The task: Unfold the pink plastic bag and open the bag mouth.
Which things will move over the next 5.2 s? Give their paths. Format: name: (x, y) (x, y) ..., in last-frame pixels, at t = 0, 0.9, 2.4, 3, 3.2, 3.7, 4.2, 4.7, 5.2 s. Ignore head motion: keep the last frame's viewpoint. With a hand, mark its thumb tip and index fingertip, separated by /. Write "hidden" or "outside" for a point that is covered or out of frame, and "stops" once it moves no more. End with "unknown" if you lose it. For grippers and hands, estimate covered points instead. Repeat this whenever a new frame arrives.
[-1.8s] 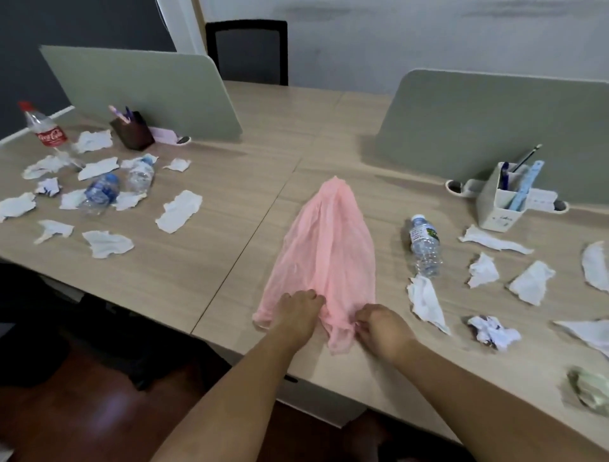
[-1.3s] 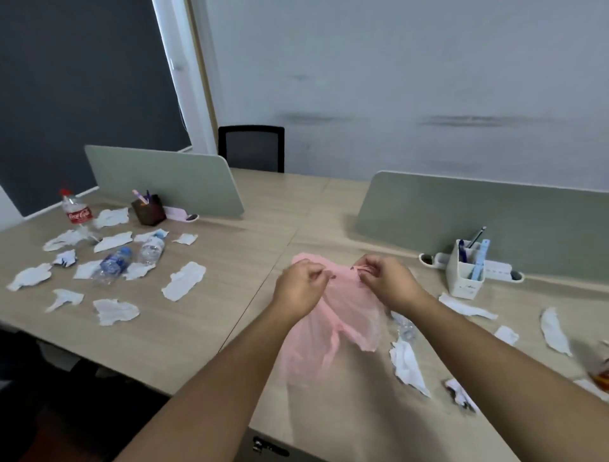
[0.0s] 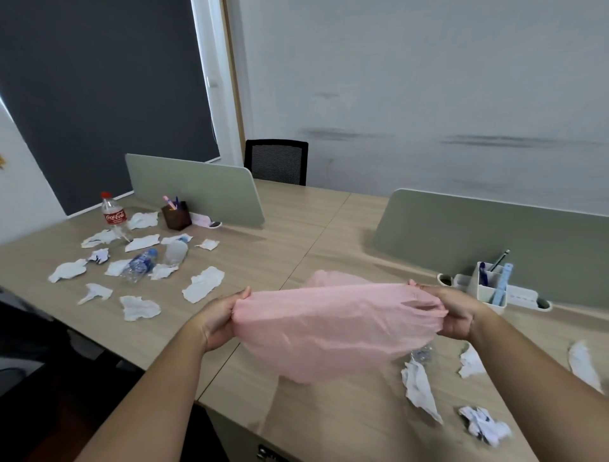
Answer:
pink plastic bag: (335, 326) (364, 329) (376, 318) (369, 361) (382, 359) (361, 336) (369, 379) (366, 371) (342, 366)
left hand: (253, 289)/(268, 301) (330, 265)/(340, 255) (307, 261)/(323, 242) (348, 332)/(351, 291) (353, 316)/(361, 305) (293, 265)/(318, 247) (374, 343)/(368, 304) (311, 286)/(329, 273) (275, 273)/(295, 280)
right hand: (407, 290)/(403, 298) (431, 298)/(413, 276) (452, 292)/(455, 306) (413, 281)/(410, 295) (397, 262)/(402, 271) (436, 284)/(429, 294) (401, 281)/(394, 293) (416, 287)/(406, 300) (365, 312)/(376, 280)

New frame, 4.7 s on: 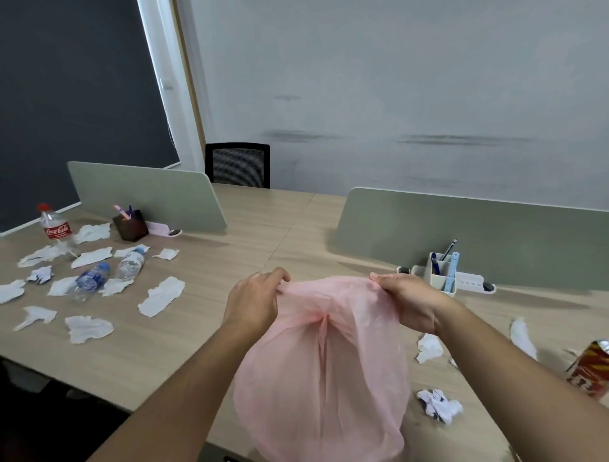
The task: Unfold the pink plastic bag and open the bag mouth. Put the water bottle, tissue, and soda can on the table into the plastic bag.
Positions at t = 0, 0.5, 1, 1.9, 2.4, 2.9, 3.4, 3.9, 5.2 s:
pink plastic bag: (324, 367) (299, 364) (273, 337) (331, 298) (323, 297) (337, 305) (347, 308) (345, 304) (361, 298)
clear water bottle: (378, 339) (378, 339) (378, 339) (390, 312) (355, 281) (348, 298) (364, 298) stops
long white tissue: (383, 382) (383, 382) (383, 382) (383, 382) (383, 382) (383, 382) (388, 381) (353, 319) (353, 319)
narrow white tissue strip: (430, 312) (430, 312) (430, 312) (430, 312) (430, 312) (430, 312) (430, 312) (430, 312) (362, 298)
left hand: (266, 288)/(285, 273) (228, 277)/(248, 283) (240, 258)/(244, 242) (317, 252)/(330, 239) (337, 249)/(347, 225) (343, 260)/(354, 235) (345, 273)/(361, 249) (341, 267)/(360, 242) (356, 272)/(367, 245)
right hand: (367, 280)/(358, 293) (317, 309)/(327, 277) (363, 287)/(343, 284) (379, 327)/(379, 315) (371, 289)/(370, 279) (357, 311)/(354, 298) (396, 381)/(384, 380) (392, 309)/(379, 302) (370, 309)/(360, 302)

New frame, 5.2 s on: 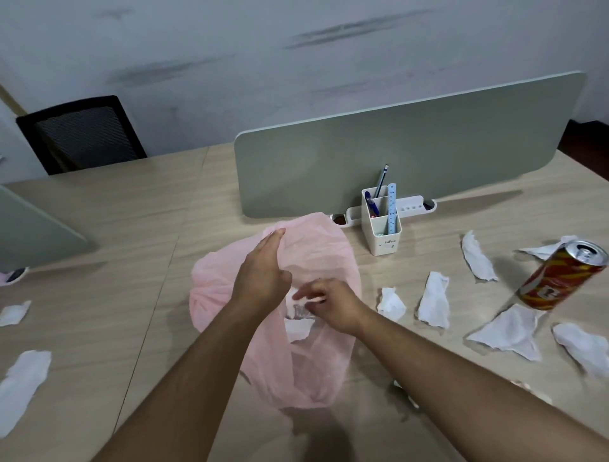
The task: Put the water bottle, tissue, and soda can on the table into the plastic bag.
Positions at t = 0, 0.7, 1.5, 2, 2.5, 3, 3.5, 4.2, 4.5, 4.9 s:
pink plastic bag: (295, 305) (301, 323) (294, 335) (289, 340) (286, 329) (335, 314) (375, 308) (370, 311) (373, 314) (375, 315)
crumpled white paper ball: (406, 392) (406, 392) (406, 392) (326, 320) (378, 355) stops
folded white tissue: (434, 300) (434, 300) (434, 300) (434, 300) (434, 300) (434, 300) (442, 293) (381, 312) hidden hidden
triangular white tissue: (510, 331) (510, 331) (510, 331) (510, 331) (510, 331) (510, 331) (510, 331) (510, 331) (510, 331) (453, 303)
left hand: (277, 271)/(280, 224) (284, 291)/(287, 244) (286, 303)/(288, 257) (285, 302)/(284, 255) (264, 305)/(274, 261) (319, 282)/(329, 243) (358, 276)/(369, 238) (362, 282)/(372, 240) (367, 284)/(383, 241) (370, 283)/(381, 239)
right hand: (312, 305)/(297, 301) (398, 323)/(385, 324) (400, 373)/(394, 347) (320, 341)/(320, 317) (355, 336)/(348, 332) (399, 318)/(394, 307) (444, 333)/(434, 313) (394, 317)/(375, 292) (486, 325)/(481, 304) (462, 305)/(445, 299)

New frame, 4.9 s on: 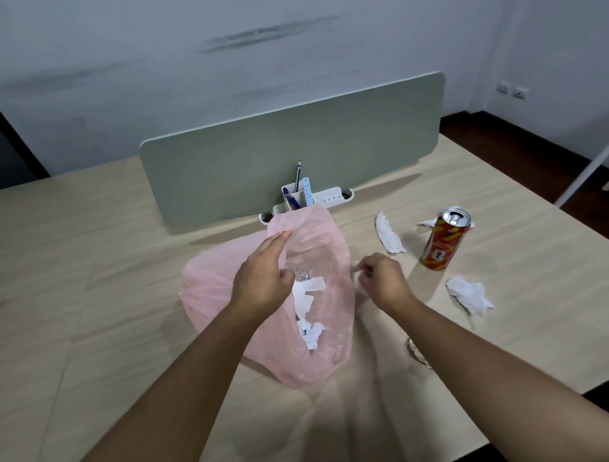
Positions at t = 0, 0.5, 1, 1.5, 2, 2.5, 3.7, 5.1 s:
pink plastic bag: (290, 295) (287, 303) (292, 303) (284, 303) (312, 292) (361, 280) (351, 278) (348, 268)
crumpled yellowish tissue: (417, 352) (417, 352) (367, 309) hidden hidden hidden hidden hidden
slender white tissue: (388, 234) (388, 234) (388, 234) (388, 234) (388, 234) hidden hidden (410, 251)
left hand: (282, 268)/(288, 226) (286, 270)/(292, 229) (285, 274)/(293, 232) (277, 271)/(281, 228) (314, 257)/(322, 215) (360, 245)/(365, 207) (345, 247)/(343, 207) (332, 247)/(330, 208)
right hand: (369, 274)/(357, 271) (362, 313)/(357, 289) (360, 323)/(356, 305) (329, 302)/(327, 293) (369, 311)/(366, 303) (445, 225)/(446, 210) (429, 259)/(434, 249) (411, 257)/(404, 261)

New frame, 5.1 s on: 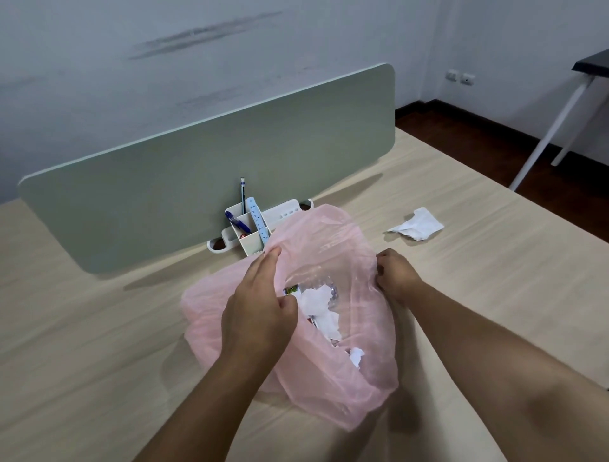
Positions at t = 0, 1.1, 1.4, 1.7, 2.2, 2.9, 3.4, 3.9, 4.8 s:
pink plastic bag: (304, 314) (312, 317) (311, 322) (315, 315) (317, 317) (302, 327) (293, 311) (332, 215) (366, 275)
slender white tissue: (379, 267) (407, 266) (329, 314) hidden hidden hidden hidden hidden hidden
pointed white tissue: (418, 225) (418, 225) (418, 225) (418, 225) (414, 236) (330, 322) hidden hidden hidden
left hand: (282, 289)/(275, 240) (294, 289)/(292, 239) (304, 282)/(300, 232) (305, 280)/(304, 229) (314, 279)/(314, 229) (288, 298)/(282, 240) (247, 303)/(243, 237) (210, 243)/(166, 164) (255, 313)/(270, 227)
right hand: (381, 275)/(374, 280) (408, 270)/(397, 269) (327, 322)/(308, 307) (390, 255)/(380, 243) (408, 254)/(401, 254) (360, 301)/(348, 301) (373, 306)/(364, 302) (463, 120)/(436, 95) (463, 282)/(439, 231)

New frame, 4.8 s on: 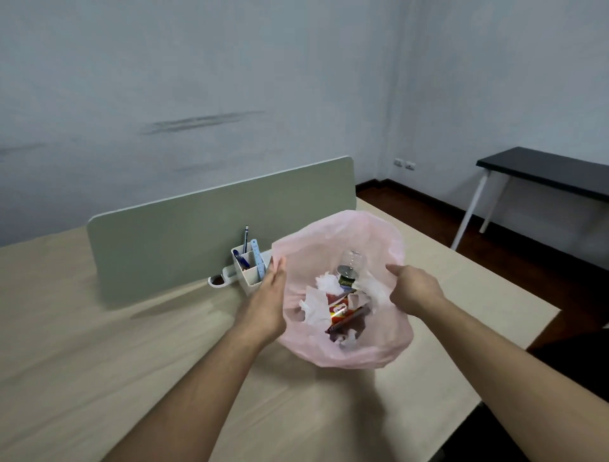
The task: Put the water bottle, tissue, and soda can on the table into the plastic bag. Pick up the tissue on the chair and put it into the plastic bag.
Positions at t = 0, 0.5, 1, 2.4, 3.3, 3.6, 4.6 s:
pink plastic bag: (343, 291) (346, 293) (353, 342) stops
black mesh office chair: (542, 400) (542, 400) outside outside stops
heart-shaped white tissue: hidden hidden hidden outside outside outside (527, 427)
flat white tissue: hidden hidden hidden outside outside outside (515, 440)
ragged white tissue: hidden hidden hidden hidden outside outside (493, 460)
left hand: (270, 311)/(282, 252) (335, 361)/(335, 296) outside outside outside outside outside
right hand: (402, 289)/(387, 260) (431, 320)/(415, 287) outside outside outside outside (531, 442)/(526, 444)

